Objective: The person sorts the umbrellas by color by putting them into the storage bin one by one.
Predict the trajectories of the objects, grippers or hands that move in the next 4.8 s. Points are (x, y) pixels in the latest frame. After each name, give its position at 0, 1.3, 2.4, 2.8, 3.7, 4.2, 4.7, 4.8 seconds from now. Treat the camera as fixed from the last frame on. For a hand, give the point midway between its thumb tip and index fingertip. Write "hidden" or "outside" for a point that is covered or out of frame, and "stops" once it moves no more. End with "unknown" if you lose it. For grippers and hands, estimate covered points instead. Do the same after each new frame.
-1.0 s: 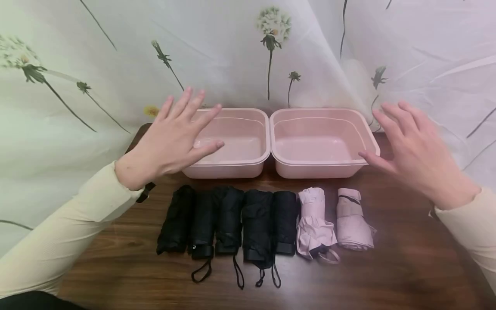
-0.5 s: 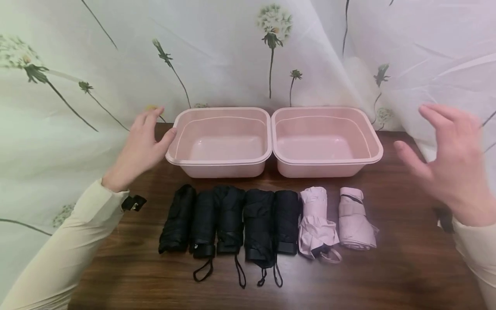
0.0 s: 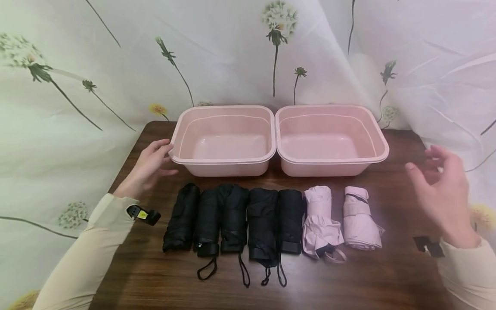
neatly folded pink umbrella: (360, 219) (353, 214) (355, 215) (356, 215) (372, 208) (386, 199) (395, 182) (394, 177)
left hand: (161, 141) (170, 143) (174, 142) stops
right hand: (408, 155) (341, 212) (347, 210) (348, 209) (365, 200) (379, 190) (385, 174) (385, 170)

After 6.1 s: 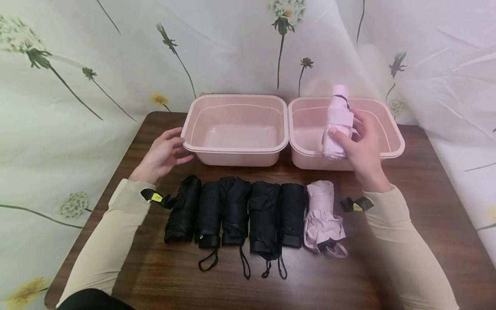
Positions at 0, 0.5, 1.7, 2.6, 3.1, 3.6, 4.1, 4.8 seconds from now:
neatly folded pink umbrella: (338, 123) (329, 119) (310, 126) (308, 141) stops
right hand: (329, 120) (320, 113) (303, 120) (312, 116) (346, 107) (380, 130) (346, 168) (314, 200)

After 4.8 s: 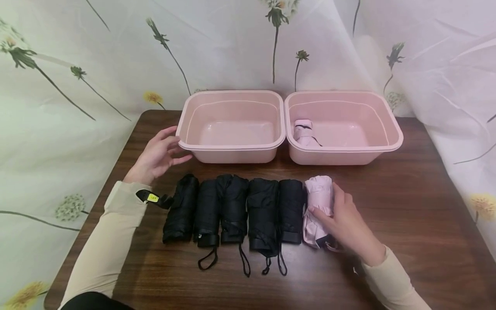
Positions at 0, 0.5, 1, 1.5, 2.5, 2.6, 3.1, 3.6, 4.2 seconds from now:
ruffled folded pink umbrella: (319, 211) (317, 211) (317, 211) (317, 210) (321, 207) (322, 206) (334, 196) (344, 186) (361, 169)
right hand: (313, 195) (308, 200) (308, 201) (309, 201) (315, 197) (316, 196) (327, 186) (337, 177) (354, 164)

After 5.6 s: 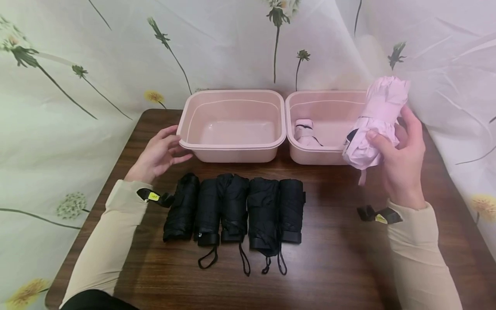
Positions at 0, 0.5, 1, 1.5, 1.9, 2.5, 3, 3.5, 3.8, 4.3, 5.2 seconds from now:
ruffled folded pink umbrella: (376, 123) (371, 116) (362, 113) (354, 112) (351, 113) (347, 115) (344, 118) (342, 122) (341, 124) (346, 133) (346, 133)
right hand: (374, 120) (367, 111) (357, 107) (349, 105) (343, 107) (343, 109) (341, 111) (339, 115) (338, 119) (345, 116) (351, 114)

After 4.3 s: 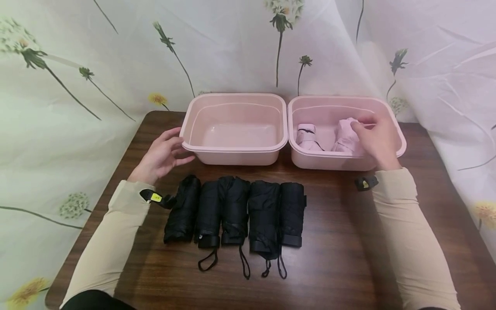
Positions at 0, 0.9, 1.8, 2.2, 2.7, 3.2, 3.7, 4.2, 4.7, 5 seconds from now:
right hand: (346, 120) (351, 119) (321, 157) (296, 173) (283, 190) stops

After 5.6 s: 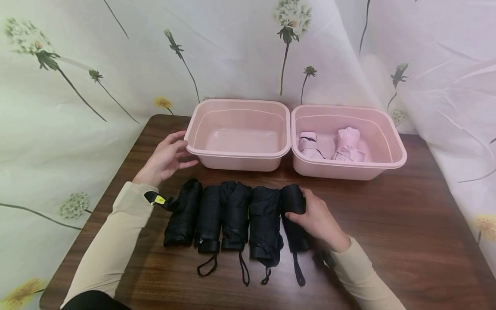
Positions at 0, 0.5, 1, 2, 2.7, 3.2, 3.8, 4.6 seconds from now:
folded black umbrella: (296, 217) (296, 217) (301, 211) (317, 182) (325, 146) (306, 130) (289, 128) (282, 122)
right hand: (284, 199) (286, 198) (291, 192) (313, 163) (322, 132) (301, 121) (285, 119) (278, 111)

